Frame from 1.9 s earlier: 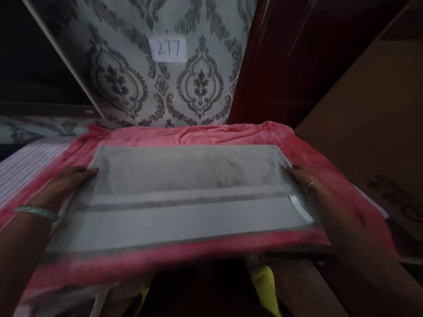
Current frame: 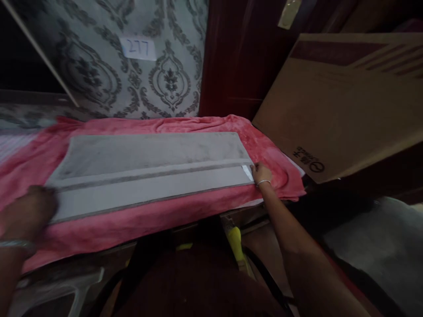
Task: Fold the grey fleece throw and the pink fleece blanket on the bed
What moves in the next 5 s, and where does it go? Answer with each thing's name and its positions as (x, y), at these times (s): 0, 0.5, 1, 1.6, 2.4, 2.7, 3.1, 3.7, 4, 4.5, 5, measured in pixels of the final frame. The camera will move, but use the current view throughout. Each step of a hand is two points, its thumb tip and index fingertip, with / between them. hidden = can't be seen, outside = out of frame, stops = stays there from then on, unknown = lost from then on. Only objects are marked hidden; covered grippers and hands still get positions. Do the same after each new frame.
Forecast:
right hand: (252, 166)/(253, 167) (212, 163)/(213, 153) (189, 179)/(187, 169) (184, 175)/(182, 165) (225, 155)/(227, 148) (223, 150)/(226, 144) (213, 142)/(214, 137) (221, 140)/(223, 137) (168, 161)/(163, 152) unknown

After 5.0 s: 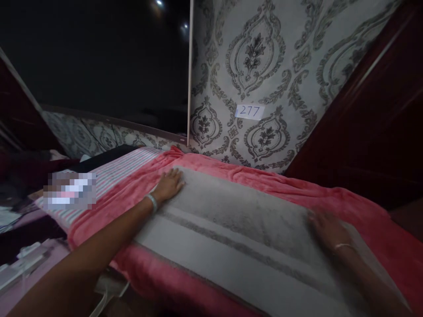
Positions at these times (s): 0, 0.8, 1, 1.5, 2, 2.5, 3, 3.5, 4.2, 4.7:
left hand: (185, 185)/(185, 177) (176, 223)/(177, 202) (176, 223)/(171, 200) (174, 225)/(170, 201) (173, 219)/(169, 200) (216, 258)/(226, 235) (210, 252)/(223, 233) (284, 249)/(291, 240) (275, 199)/(275, 192) (295, 212)/(298, 206)
right hand: (310, 215)/(302, 201) (206, 178)/(205, 172) (193, 183)/(192, 174) (178, 177)/(177, 170) (186, 201)/(184, 189) (220, 216)/(215, 202) (233, 192)/(231, 180) (256, 267)/(247, 243) (265, 265)/(255, 240) (287, 287)/(275, 250)

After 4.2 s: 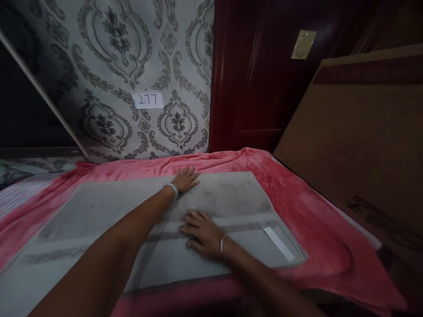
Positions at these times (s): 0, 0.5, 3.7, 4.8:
grey fleece throw: (169, 220) (169, 220) (203, 224) (203, 223)
left hand: (199, 182)/(201, 174) (215, 185)/(219, 179) unknown
right hand: (185, 248)/(178, 230) (206, 254)/(197, 228) (194, 224)/(195, 215) (190, 215)/(185, 199)

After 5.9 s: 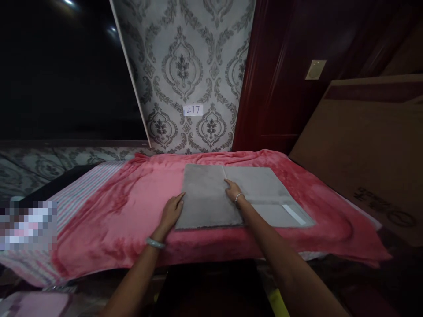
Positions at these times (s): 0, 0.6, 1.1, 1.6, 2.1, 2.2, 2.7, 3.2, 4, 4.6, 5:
grey fleece throw: (238, 194) (234, 194) (230, 194) (232, 196) (231, 193) (231, 193) (231, 193) (231, 193) (232, 192) (224, 192) (216, 196)
left hand: (181, 201)/(185, 193) (180, 187)/(178, 182) (186, 179)/(186, 172) (186, 180)/(187, 173) (185, 179)/(186, 173) (189, 178)/(190, 174) (222, 175)/(221, 170) (222, 173)/(220, 168) (234, 204)/(234, 192) (212, 178)/(218, 176) (209, 179)/(210, 178)
right hand: (226, 190)/(223, 179) (224, 179)/(222, 171) (225, 179)/(221, 172) (227, 183)/(226, 175) (208, 197)/(209, 184) (207, 199)/(208, 187) (207, 205)/(208, 191) (216, 222)/(213, 205) (293, 199)/(289, 200) (251, 181)/(246, 180) (214, 218)/(208, 204)

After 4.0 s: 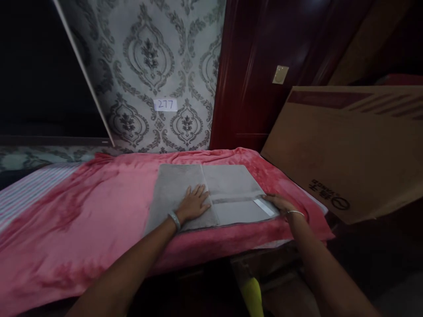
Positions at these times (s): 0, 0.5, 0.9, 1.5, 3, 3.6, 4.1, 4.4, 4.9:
grey fleece throw: (208, 194) (199, 195) (191, 199) (190, 198) stops
left hand: (209, 206)/(210, 194) (186, 180)/(194, 178) (183, 182)/(185, 181) (177, 181)/(178, 175) (177, 204)/(174, 185) (182, 193)/(185, 185) (186, 177)/(184, 170) (186, 175)/(182, 168) (191, 197)/(192, 188)
right hand: (263, 197)/(260, 198) (225, 182)/(220, 181) (188, 224)/(182, 210) (181, 227)/(170, 216) (193, 221)/(190, 205) (170, 226)/(165, 210) (170, 227)/(165, 210) (167, 241)/(164, 218) (176, 232)/(170, 222)

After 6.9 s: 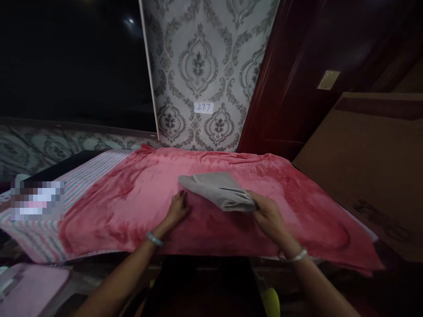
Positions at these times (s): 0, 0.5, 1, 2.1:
grey fleece throw: (217, 190) (292, 247) (214, 193) (218, 146)

